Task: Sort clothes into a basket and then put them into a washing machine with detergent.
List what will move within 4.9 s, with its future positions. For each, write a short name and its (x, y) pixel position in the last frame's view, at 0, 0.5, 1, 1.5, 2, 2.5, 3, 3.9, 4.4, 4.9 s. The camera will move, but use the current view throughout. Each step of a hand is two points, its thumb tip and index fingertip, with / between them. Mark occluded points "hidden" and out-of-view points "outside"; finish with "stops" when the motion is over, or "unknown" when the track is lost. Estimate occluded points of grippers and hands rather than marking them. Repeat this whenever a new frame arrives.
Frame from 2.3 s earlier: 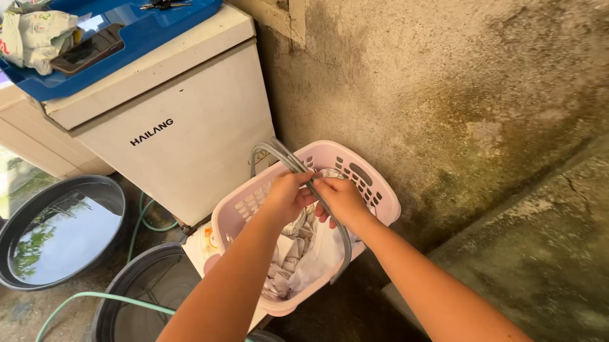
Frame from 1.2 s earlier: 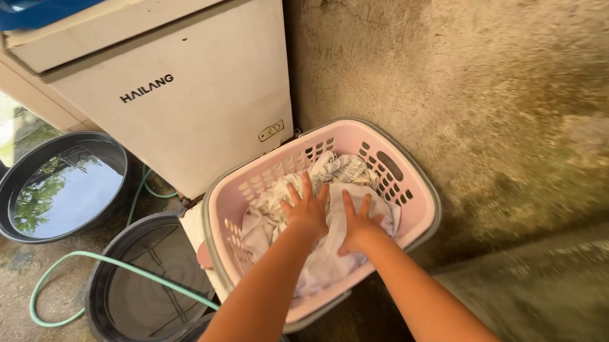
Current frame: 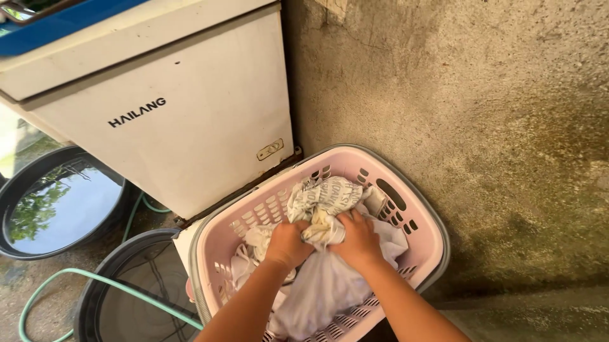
bundle of white and printed clothes: (325, 242) (330, 223) (389, 174) (346, 229) (335, 242) (318, 238) (318, 232) (317, 252) (297, 242) (308, 253)
left hand: (316, 241)/(311, 229) (323, 217)/(313, 202) (371, 156)/(354, 134) (321, 246)/(317, 211) (313, 322)/(306, 282) (320, 303)/(313, 302) (299, 256)/(302, 256) (315, 270)/(273, 252) unknown
right hand: (328, 250)/(337, 214) (339, 212)/(350, 187) (392, 151)/(412, 110) (352, 230)/(361, 203) (362, 215)/(366, 197) (358, 239)/(347, 221) (320, 258)/(334, 218) (341, 219)/(351, 198) (306, 190)/(313, 166) (331, 226)/(324, 229)

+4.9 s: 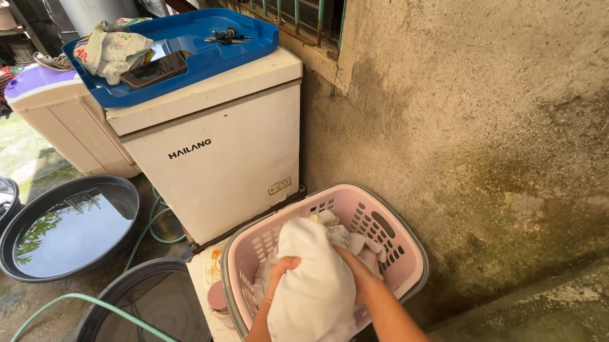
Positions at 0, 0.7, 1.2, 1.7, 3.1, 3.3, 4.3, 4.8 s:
bundle of white and printed clothes: (314, 276) (309, 259) (311, 248) (310, 246) (430, 142) outside outside outside
right hand: (332, 253)/(326, 257) (324, 239)/(330, 226) (344, 238)/(349, 230) (342, 239)/(333, 231) unknown

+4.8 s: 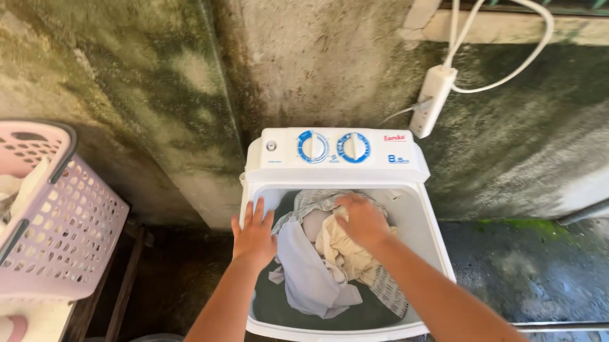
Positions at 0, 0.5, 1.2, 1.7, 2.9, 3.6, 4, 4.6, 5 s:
washer cycle selector dial: (354, 147) (354, 147) (348, 148) (346, 149) (344, 147) (318, 153) stops
left hand: (273, 235)/(269, 211) (283, 210)/(273, 169) (292, 205)/(277, 170) (290, 203)/(275, 173) (294, 204)/(279, 177) (296, 206)/(283, 179) (283, 187)/(270, 154) outside outside
right hand: (337, 220)/(336, 205) (344, 183)/(342, 162) (356, 163)/(348, 142) (356, 160)/(345, 144) (352, 161)/(338, 145) (315, 147)/(314, 150) (311, 151)/(304, 154) (70, 201)/(74, 196) outside/(31, 203)

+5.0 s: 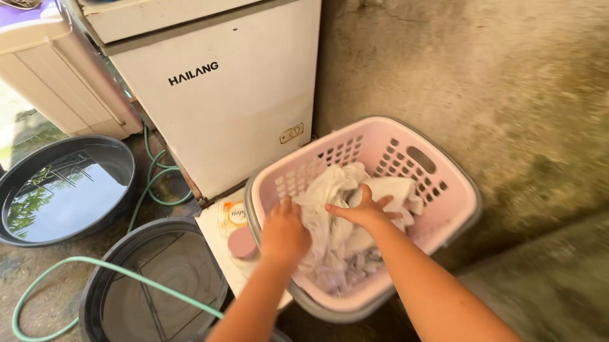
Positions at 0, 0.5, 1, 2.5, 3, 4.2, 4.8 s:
bundle of white clothes: (344, 204) (340, 198) (379, 147) outside outside hidden hidden
bunch of small pale garments: hidden hidden (360, 236) (360, 236) (360, 236) (360, 236) (335, 220)
left hand: (298, 226)/(296, 206) (312, 215)/(305, 194) (296, 202)/(319, 211) outside outside (318, 226)/(314, 213) (308, 206)/(304, 200)
right hand: (326, 210)/(364, 185) (338, 193)/(350, 183) (430, 89)/(412, 80) outside outside (372, 225)/(370, 205) (334, 197)/(339, 183)

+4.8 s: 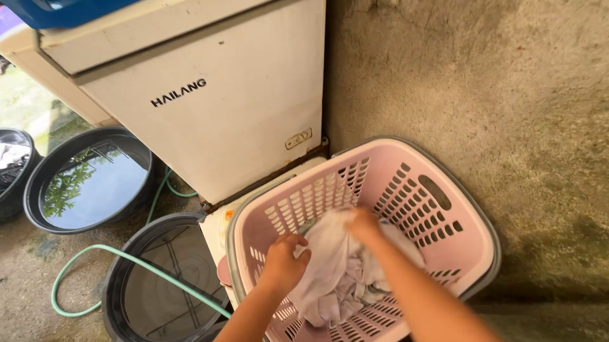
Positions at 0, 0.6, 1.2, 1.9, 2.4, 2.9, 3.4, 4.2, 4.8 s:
bunch of small pale garments: (343, 266) (393, 242) (388, 228) (389, 214) (373, 222) (396, 198) outside outside outside
left hand: (308, 251)/(305, 241) (373, 249)/(378, 215) (404, 189)/(384, 187) (342, 294)/(356, 244) (329, 235)/(335, 227) (344, 207)/(349, 179) unknown
right hand: (345, 226)/(352, 208) (457, 193)/(452, 185) (393, 224)/(428, 161) (409, 214)/(407, 178) (407, 213)/(409, 178) (449, 216)/(486, 180) unknown

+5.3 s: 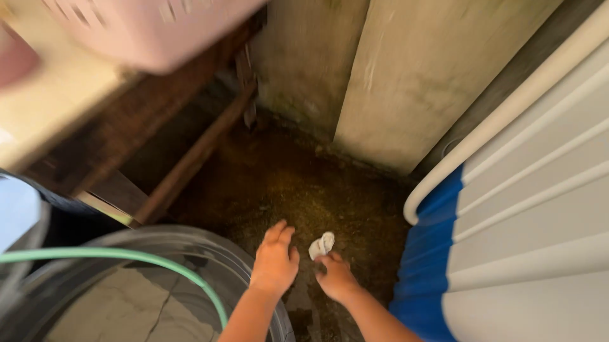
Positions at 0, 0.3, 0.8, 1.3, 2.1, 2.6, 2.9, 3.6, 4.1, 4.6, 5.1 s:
small white sock: (322, 246) (327, 241) (540, 109) hidden hidden hidden hidden hidden hidden hidden hidden
left hand: (291, 249)/(291, 228) (296, 244)/(296, 224) (419, 171)/(407, 124) unknown
right hand: (318, 274)/(317, 260) (325, 268)/(323, 244) (358, 240)/(427, 159) unknown

